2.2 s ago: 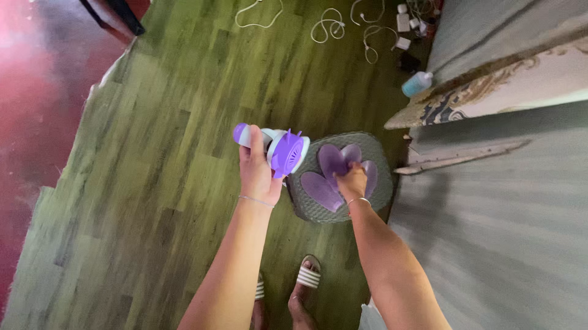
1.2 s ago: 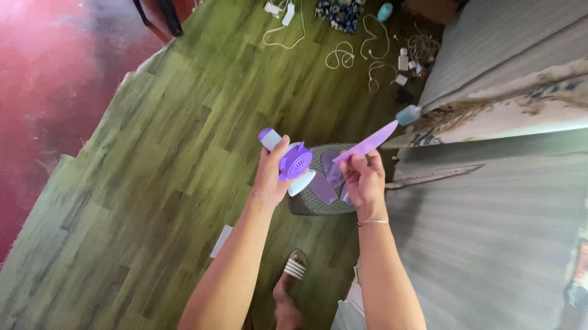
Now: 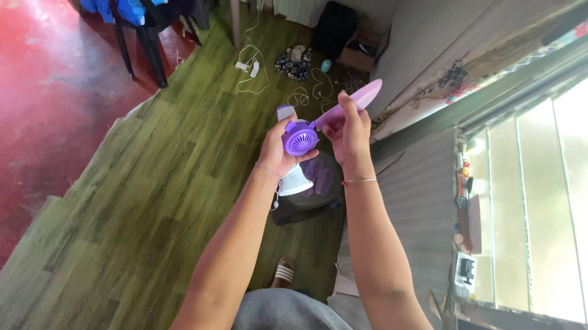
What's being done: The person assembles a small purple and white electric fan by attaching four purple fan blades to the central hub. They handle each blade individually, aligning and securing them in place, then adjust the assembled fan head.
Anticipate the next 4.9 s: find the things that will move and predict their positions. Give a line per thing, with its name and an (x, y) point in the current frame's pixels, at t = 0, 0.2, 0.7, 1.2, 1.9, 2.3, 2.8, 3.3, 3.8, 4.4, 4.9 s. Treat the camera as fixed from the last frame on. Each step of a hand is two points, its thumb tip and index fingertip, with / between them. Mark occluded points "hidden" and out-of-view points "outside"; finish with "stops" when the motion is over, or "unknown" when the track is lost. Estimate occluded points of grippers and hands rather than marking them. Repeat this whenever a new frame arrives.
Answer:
purple and white fan body: (299, 141) (302, 141) (302, 145) (305, 143) (300, 140) (289, 141) (289, 140) (289, 141) (291, 138) (307, 130) (304, 135)
purple fan blade: (351, 104) (364, 103) (364, 103) (367, 100) (363, 109) (348, 127) (330, 134) (326, 138) (339, 96) (359, 99) (340, 129)
left hand: (289, 115)/(302, 122) (296, 114)/(306, 122) (298, 117)/(310, 128) (299, 115)/(313, 125) (298, 114)/(307, 124) (295, 116)/(295, 121) (297, 113)/(296, 124) (296, 115)/(297, 127) (284, 111)/(298, 120) (295, 115)/(303, 115) (298, 125)/(290, 112)
right hand: (346, 94)/(342, 103) (355, 93)/(350, 101) (353, 97)/(354, 102) (345, 99)/(359, 106) (348, 113)/(360, 107) (346, 141)/(358, 100) (340, 132)/(336, 130) (337, 134)/(333, 135) (340, 125)/(375, 105) (302, 140)/(362, 107) (316, 130)/(336, 127)

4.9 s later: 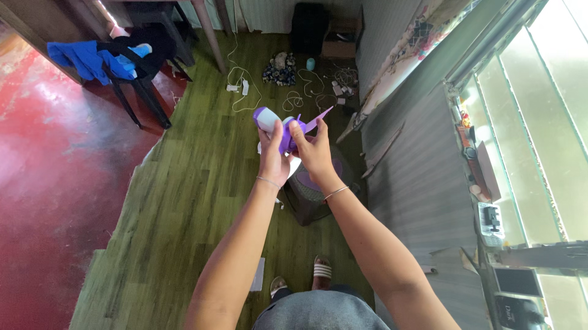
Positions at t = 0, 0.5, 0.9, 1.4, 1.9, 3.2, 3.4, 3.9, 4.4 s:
purple and white fan body: (286, 133) (275, 150) (268, 160) (270, 160) (271, 161) (261, 146) (263, 145) stops
purple fan blade: (318, 118) (301, 134) (289, 142) (287, 143) (287, 144) (287, 133) stops
purple fan blade: (332, 173) (332, 173) (332, 173) (334, 178) (336, 182) (312, 101) (310, 98) (298, 90) (283, 75)
left hand: (276, 125)/(269, 116) (280, 144)/(261, 136) (273, 155)/(252, 149) (275, 157)/(257, 152) (274, 158)/(261, 155) (258, 137)/(248, 136) (259, 134)/(249, 134) (256, 134)/(251, 132) (258, 132)/(251, 129)
right hand: (294, 125)/(316, 118) (319, 129)/(312, 135) (332, 152)/(330, 152) (335, 180)/(339, 177) (340, 187)/(343, 186) (313, 112)/(315, 101) (306, 94)/(307, 95) (297, 71)/(301, 89) (271, 71)/(292, 58)

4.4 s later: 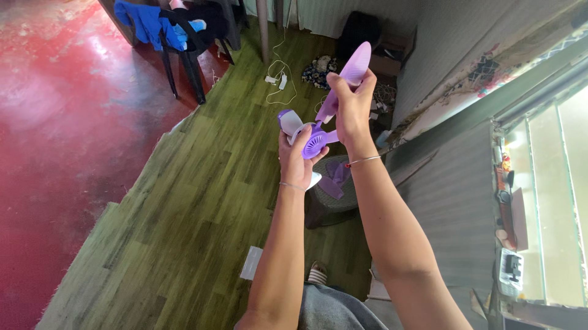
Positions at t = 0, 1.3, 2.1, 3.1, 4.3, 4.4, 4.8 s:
purple and white fan body: (310, 141) (315, 143) (314, 144) (320, 132) (293, 147) (291, 152) (292, 156)
purple fan blade: (333, 137) (342, 138) (366, 130) (338, 152) (306, 162) stops
purple fan blade: (346, 81) (349, 78) (347, 81) (374, 104) (324, 131) (320, 135) (315, 143)
left hand: (307, 128)/(298, 123) (311, 128)/(305, 123) (309, 129)/(304, 125) (331, 143)/(313, 111) (305, 149)/(280, 133) (303, 153)/(276, 138) (300, 156)/(282, 147)
right hand: (335, 74)/(355, 66) (331, 82)/(351, 65) (328, 90)/(346, 88) (376, 86)/(365, 104) (362, 152)/(354, 159) (356, 163)/(351, 165) (339, 181)/(341, 179)

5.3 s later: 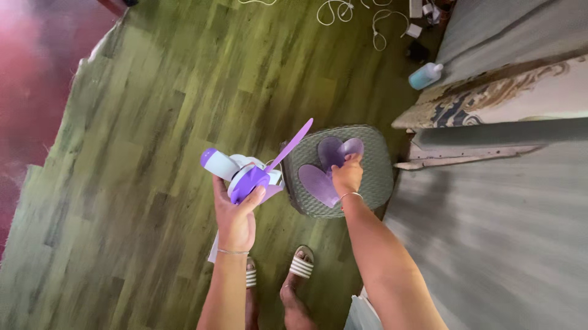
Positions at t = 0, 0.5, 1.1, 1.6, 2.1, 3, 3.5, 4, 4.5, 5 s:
purple and white fan body: (246, 181) (238, 193) (220, 262) outside outside outside outside outside outside outside
purple fan blade: (270, 192) (263, 208) (256, 292) outside outside outside outside outside outside outside
purple fan blade: (291, 145) (287, 154) (303, 220) (338, 315) outside outside outside outside outside outside
purple fan blade: (349, 154) (344, 159) (422, 219) hidden hidden hidden hidden hidden hidden hidden
left hand: (262, 189)/(231, 159) (256, 201)/(222, 168) (236, 288)/(194, 212) outside/(182, 266) outside outside outside outside outside outside
right hand: (333, 167)/(348, 158) (344, 164)/(346, 164) (396, 200)/(412, 164) outside/(526, 293) unknown

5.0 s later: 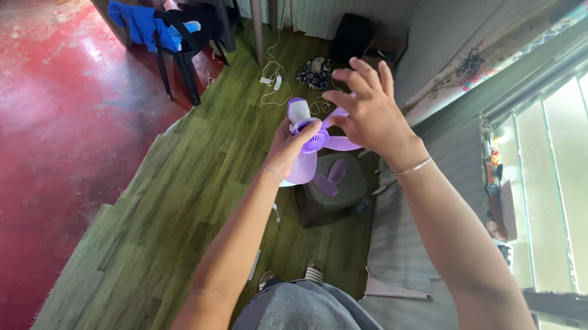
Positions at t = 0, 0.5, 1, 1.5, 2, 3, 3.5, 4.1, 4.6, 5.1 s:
purple and white fan body: (310, 135) (307, 130) (306, 131) (327, 98) (319, 99) (309, 94) (310, 104) (300, 139) (295, 158) (293, 162)
purple fan blade: (302, 166) (288, 164) (272, 162) (275, 95) (265, 67) (254, 69) (255, 70) (256, 110) (256, 136) (256, 147)
purple fan blade: (343, 143) (335, 149) (327, 160) (313, 134) (271, 135) (267, 132) (267, 133) (259, 153) (260, 165) (263, 169)
purple fan blade: (339, 114) (331, 121) (337, 124) (355, 116) (334, 132) (323, 132) (322, 141) (313, 166) (306, 174) (305, 175)
left hand: (317, 124)/(312, 117) (320, 115)/(311, 106) (319, 113)/(314, 115) (294, 101)/(272, 79) (338, 121)/(290, 74) (330, 102)/(300, 72) (331, 111)/(307, 79) (312, 147)/(297, 120) (304, 164)/(292, 143) (301, 168)/(291, 150)
right hand: (331, 126)/(329, 98) (340, 119)/(336, 120) (341, 118)/(340, 119) (357, 110)/(359, 108) (337, 121)/(340, 120) (325, 126)/(326, 119) (321, 135)/(324, 127) (359, 167)/(359, 166) (335, 195)/(336, 189) (325, 203)/(331, 193)

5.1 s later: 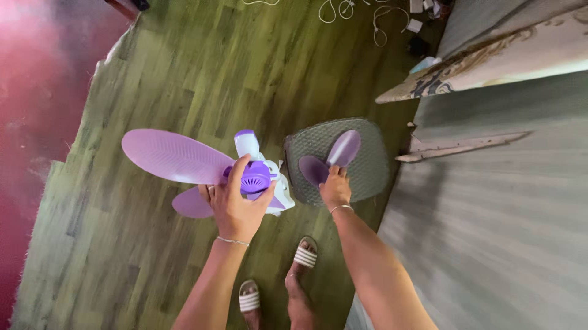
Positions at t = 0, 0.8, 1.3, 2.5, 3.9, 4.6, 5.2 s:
purple and white fan body: (254, 177) (239, 184) (221, 210) outside outside outside outside
purple fan blade: (176, 157) (146, 173) (107, 200) outside outside outside outside
purple fan blade: (193, 203) (179, 225) (170, 265) outside outside outside outside
purple fan blade: (276, 203) (270, 214) (272, 252) outside outside outside outside
purple fan blade: (314, 171) (330, 152) (355, 189) hidden hidden hidden hidden
left hand: (270, 182)/(247, 157) (264, 190)/(228, 164) (259, 214)/(203, 182) outside/(181, 304) outside outside outside
right hand: (321, 185)/(332, 170) (332, 160)/(338, 164) (348, 179)/(361, 156) unknown

